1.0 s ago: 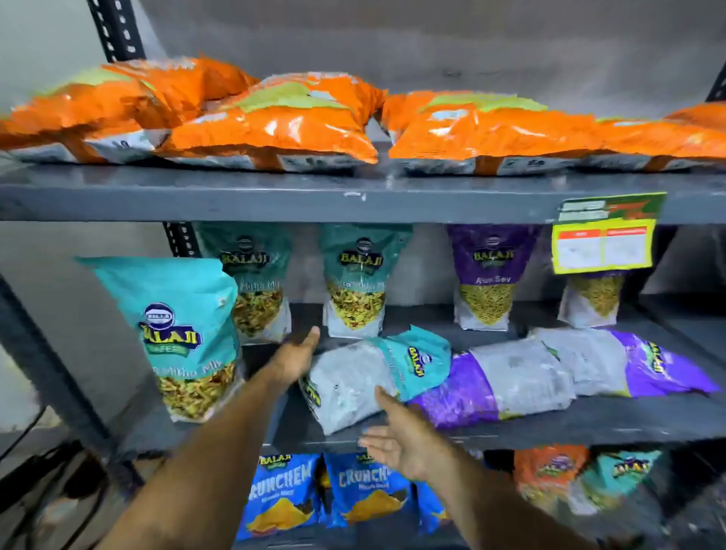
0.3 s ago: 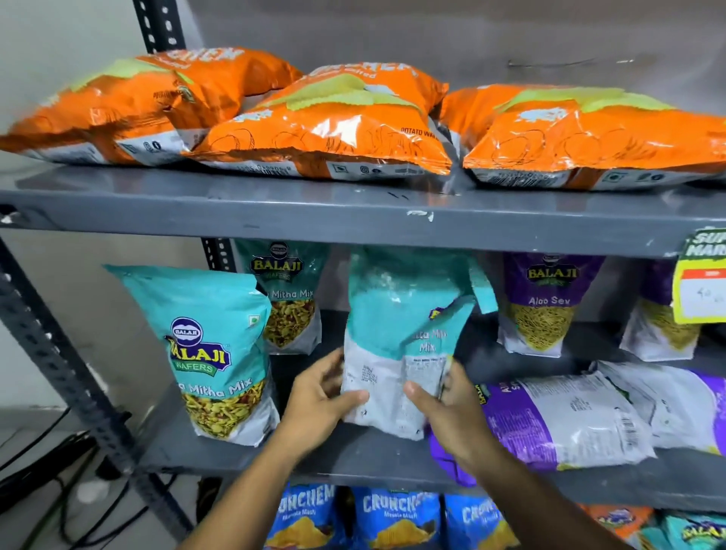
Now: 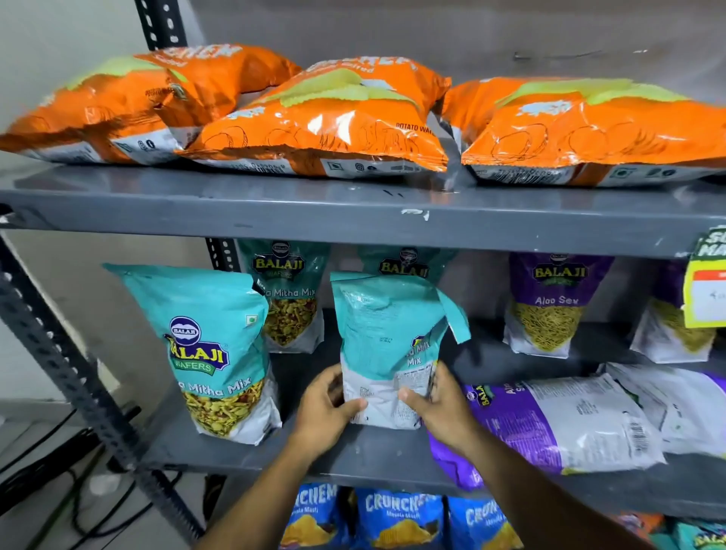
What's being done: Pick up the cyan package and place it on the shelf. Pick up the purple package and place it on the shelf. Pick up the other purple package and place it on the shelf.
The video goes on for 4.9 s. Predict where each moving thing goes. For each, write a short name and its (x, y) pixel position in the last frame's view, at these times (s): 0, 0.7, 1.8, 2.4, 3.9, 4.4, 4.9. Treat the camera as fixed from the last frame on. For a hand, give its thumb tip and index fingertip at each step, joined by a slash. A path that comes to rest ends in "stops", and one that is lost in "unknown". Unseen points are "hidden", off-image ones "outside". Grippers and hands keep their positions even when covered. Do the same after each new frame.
cyan Balaji snack pouch: (391, 346) (394, 343) (369, 352) stops
purple Aloo Sev pouch: (550, 428) (550, 428) (550, 428) (577, 363) (496, 352) (489, 357) (489, 357)
left hand: (363, 405)/(356, 370) (410, 373)/(382, 342) (519, 469)/(556, 508) (527, 358)/(527, 346) (496, 428)/(456, 381) (595, 380)/(596, 393) (645, 365)/(622, 388)
right hand: (399, 395)/(406, 368) (357, 426)/(397, 389) (502, 376)/(524, 391) (574, 333)/(595, 353) (524, 421)/(510, 378) (676, 395)/(682, 393) (703, 432)/(679, 444)

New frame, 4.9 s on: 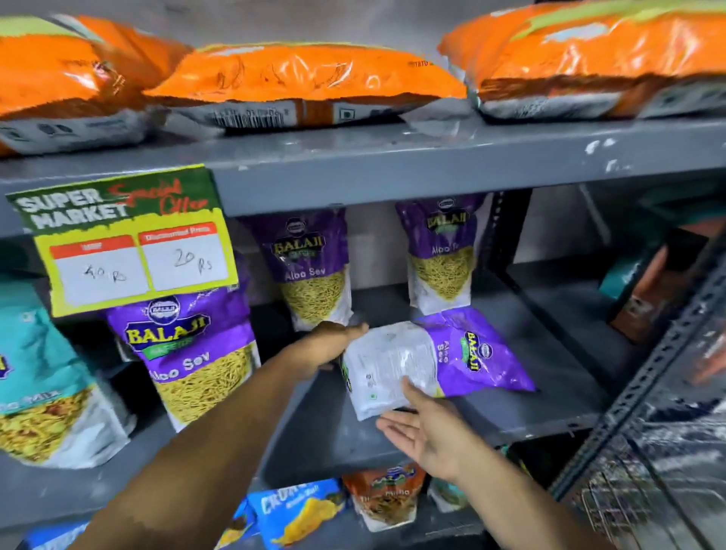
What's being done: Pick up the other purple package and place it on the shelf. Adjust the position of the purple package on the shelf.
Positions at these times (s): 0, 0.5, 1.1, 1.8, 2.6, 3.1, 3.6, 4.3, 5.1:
purple Aloo Sev pouch: (193, 349) (193, 349) (193, 349) (193, 349) (193, 349) (193, 349) (193, 349) (193, 349) (283, 333)
purple Aloo Sev pouch: (431, 361) (365, 302) (355, 314) (333, 324) (407, 311) (485, 300) (491, 303) (500, 307) (500, 307)
left hand: (369, 323)/(364, 348) (338, 379)/(331, 344) (340, 327)/(330, 310) (332, 400)/(308, 354) (405, 382)/(381, 352) (488, 369)/(452, 346) (479, 374)/(452, 341) (349, 425)/(337, 392) (239, 356)/(273, 358)
right hand: (398, 380)/(387, 395) (392, 346)/(383, 329) (373, 421)/(373, 387) (371, 389)/(369, 362) (424, 385)/(431, 352) (496, 376)/(501, 337) (499, 378)/(503, 340) (488, 406)/(500, 403) (308, 390)/(325, 376)

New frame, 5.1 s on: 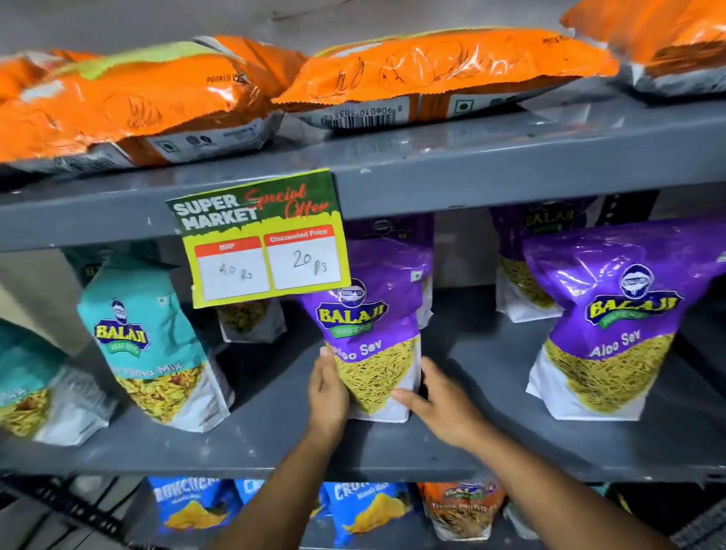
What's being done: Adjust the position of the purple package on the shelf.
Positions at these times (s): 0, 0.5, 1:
purple Aloo Sev pouch: (368, 331) (410, 328) (422, 331)
left hand: (326, 350)/(357, 355) (365, 347)/(389, 348) (339, 378)/(351, 366)
right hand: (391, 391)/(407, 378) (436, 390)/(450, 378) (451, 406)/(464, 360)

